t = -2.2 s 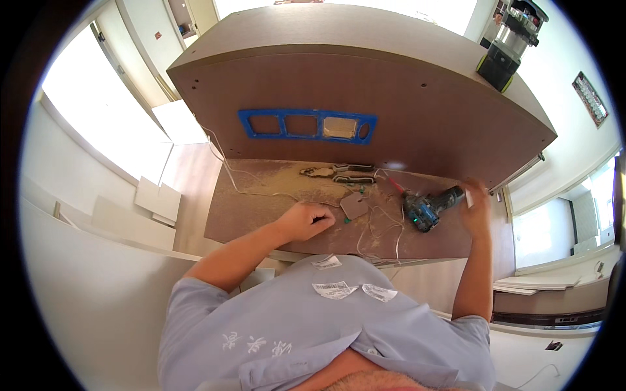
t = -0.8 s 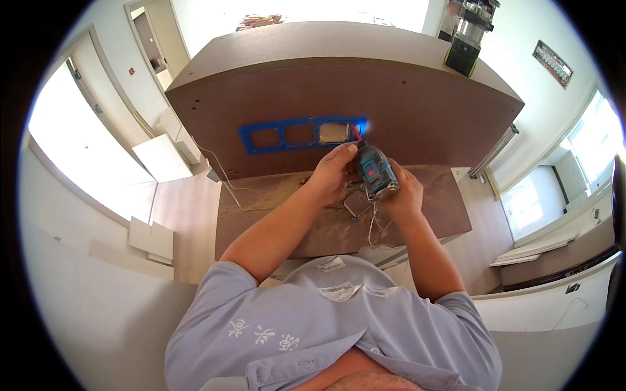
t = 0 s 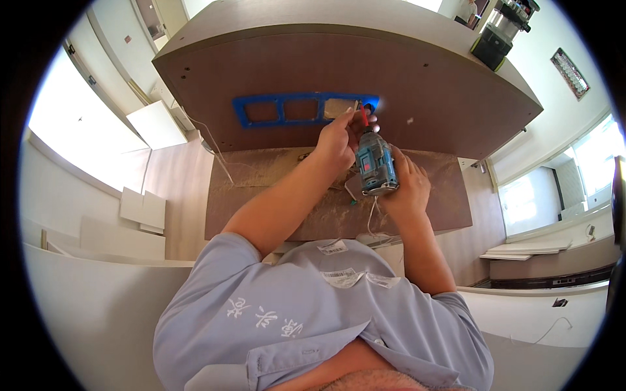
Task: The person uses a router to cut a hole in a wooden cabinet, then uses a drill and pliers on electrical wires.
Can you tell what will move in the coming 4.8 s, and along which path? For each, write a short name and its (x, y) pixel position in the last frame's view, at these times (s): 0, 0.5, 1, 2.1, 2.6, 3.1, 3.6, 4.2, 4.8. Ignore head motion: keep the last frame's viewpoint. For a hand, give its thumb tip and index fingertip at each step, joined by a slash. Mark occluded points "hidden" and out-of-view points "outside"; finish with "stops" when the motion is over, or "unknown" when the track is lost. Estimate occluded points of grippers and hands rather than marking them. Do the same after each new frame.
blue cordless drill with red bit: (376, 164) (367, 194) (342, 172) (326, 177) (337, 180) (326, 161) (324, 162) (340, 215) (367, 234)
blue plastic cutting template: (305, 109) (305, 109) (305, 109) (305, 109) (305, 109) (305, 109) (308, 109) (304, 121) (303, 143)
left hand: (351, 109)/(367, 112) (328, 137)/(337, 137) (322, 127)/(331, 129) (321, 122)/(332, 126) (315, 130)/(324, 132) (311, 115)/(322, 125) (313, 119)/(319, 128) (306, 130)/(319, 137) (293, 125)/(298, 136)
right hand: (380, 182)/(393, 146) (376, 208)/(382, 171) (354, 186)/(356, 154) (346, 193)/(346, 159) (356, 198)/(356, 155) (347, 178)/(347, 138) (345, 180)/(347, 141) (355, 231)/(356, 191) (376, 243)/(375, 211)

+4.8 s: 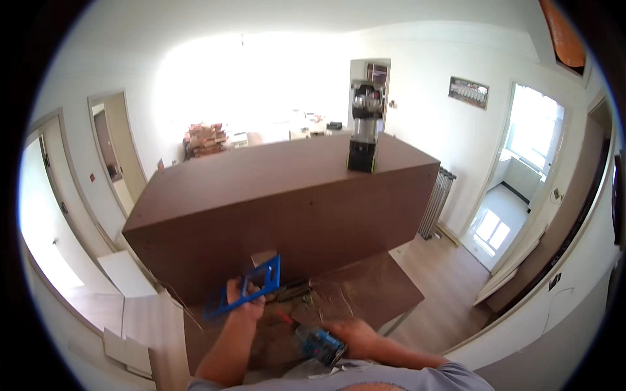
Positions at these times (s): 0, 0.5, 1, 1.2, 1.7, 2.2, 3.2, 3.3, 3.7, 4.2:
blue cordless drill with red bit: (319, 344) (422, 278) (427, 279) (420, 282) (416, 270) (426, 268) (432, 247) (430, 246) hidden hidden
blue plastic cutting template: (246, 289) (268, 293) (338, 333) (325, 329) (378, 305) (375, 313) (422, 232) (414, 227) (376, 216) (347, 195)
left hand: (237, 276)/(243, 284) (252, 274)/(264, 266) (313, 307)/(331, 313) (297, 300)/(315, 306) (346, 284)/(362, 288) (356, 299)/(364, 300) (421, 225)/(419, 228) (413, 220)/(412, 223) (375, 212)/(377, 216) (347, 194)/(348, 198)
right hand: (330, 348)/(319, 325) (411, 283)/(401, 271) (424, 289)/(416, 273) (423, 289)/(413, 273) (420, 272)/(407, 264) (424, 276)/(415, 265) (436, 252)/(432, 247) (434, 252)/(433, 249) (426, 238)/(429, 240) (405, 208)/(408, 211)

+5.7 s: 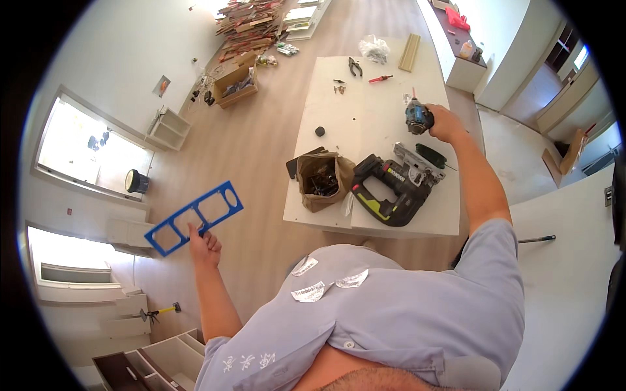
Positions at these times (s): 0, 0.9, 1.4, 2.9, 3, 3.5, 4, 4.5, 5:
blue plastic cutting template: (195, 218) (367, 110) (375, 119) hidden hidden hidden hidden hidden hidden
left hand: (188, 223)/(207, 223) (363, 96)/(356, 114) (381, 89)/(371, 105) (293, 387)/(300, 389) outside (274, 387)/(281, 387) outside/(274, 390) outside outside
right hand: (435, 129)/(427, 109) (491, 191)/(497, 176) (482, 223)/(488, 213) outside (119, 387)/(105, 385) unknown

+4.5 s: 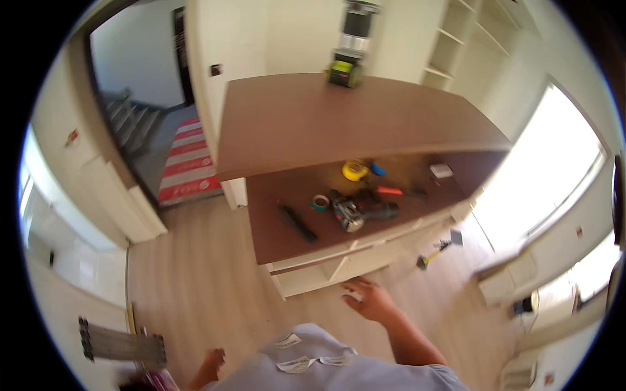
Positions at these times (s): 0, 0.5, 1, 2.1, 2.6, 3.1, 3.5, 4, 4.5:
gray and black pliers: hidden hidden hidden (378, 146) (378, 146) (378, 146) (378, 146) (382, 143) (388, 157)
square brown wood cutout: hidden hidden hidden hidden (361, 134) (366, 136) (369, 119) (314, 142) (314, 142)
left hand: (227, 356)/(226, 356) (204, 346)/(206, 351) (170, 309)/(171, 309) (245, 160)/(245, 162) (339, 126)/(345, 128) (371, 137)/(378, 138) (365, 128)/(374, 124) (363, 147)/(370, 151) (378, 150)/(382, 155)
right hand: (344, 299)/(344, 287) (246, 256)/(243, 245) (255, 231)/(261, 210) (274, 197)/(278, 197) (272, 229)/(275, 230) (236, 238)/(238, 240) (237, 189)/(237, 188) (254, 169)/(256, 168) (261, 167)/(263, 166)

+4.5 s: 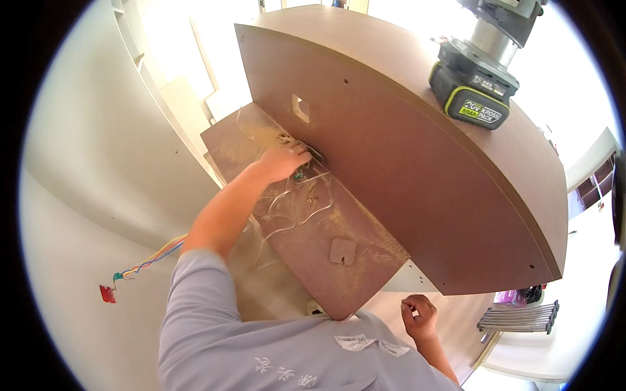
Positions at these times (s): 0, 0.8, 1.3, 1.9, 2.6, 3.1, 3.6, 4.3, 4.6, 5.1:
gray and black pliers: (301, 150) (372, 262) (402, 276) (400, 283) (400, 290) stops
bunch of green tape and wire scraps: (299, 175) (299, 175) (300, 167) (311, 199) (315, 201) (296, 181) (296, 181) (302, 178) (312, 168) (304, 174)
left hand: (295, 162)/(304, 156) (325, 239)/(338, 233) (297, 174)/(303, 162) (310, 203)/(312, 198) (311, 202)/(316, 199) (297, 168)/(298, 172) (301, 175)/(299, 177) (308, 167)/(307, 172) (319, 172)/(316, 171) (309, 161)/(312, 167)
right hand: (404, 305)/(405, 303) (363, 286)/(353, 274) (388, 300)/(386, 284) (386, 304)/(384, 293) (386, 313)/(386, 298) (387, 313)/(386, 300) stops

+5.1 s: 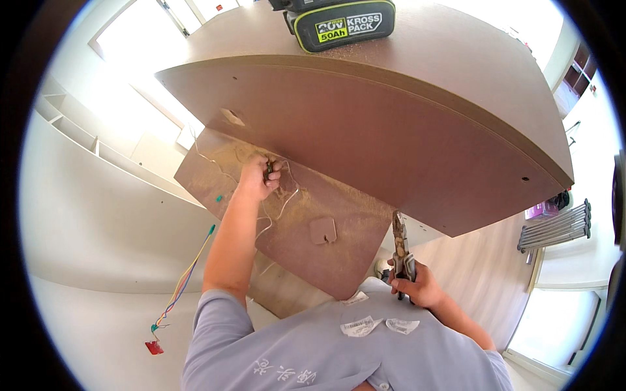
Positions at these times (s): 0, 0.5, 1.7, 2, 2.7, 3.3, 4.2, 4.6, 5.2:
gray and black pliers: (402, 254) (399, 252) (491, 266) (534, 252) (547, 208) (552, 134) (535, 64) (531, 64) (537, 67)
square brown wood cutout: (323, 231) (323, 231) (461, 282) (497, 243) (525, 134) (484, 122) (477, 51) (469, 63) hidden
bunch of green tape and wire scraps: (268, 171) (307, 176) (447, 269) (486, 237) (517, 132) hidden hidden hidden hidden
left hand: (268, 157)/(273, 161) (308, 189)/(302, 186) (451, 291)/(446, 271) (490, 246)/(485, 247) (523, 137)/(517, 142) (483, 123)/(475, 130) (475, 50)/(476, 57) (464, 62)/(467, 68) (431, 23)/(429, 29)
right hand: (393, 282)/(391, 268) (393, 285)/(391, 265) (496, 281)/(498, 265) (530, 269)/(532, 266) (544, 214)/(544, 222) (551, 137)/(552, 142) (534, 67)/(537, 70) (531, 65)/(534, 67) (537, 72)/(539, 73)

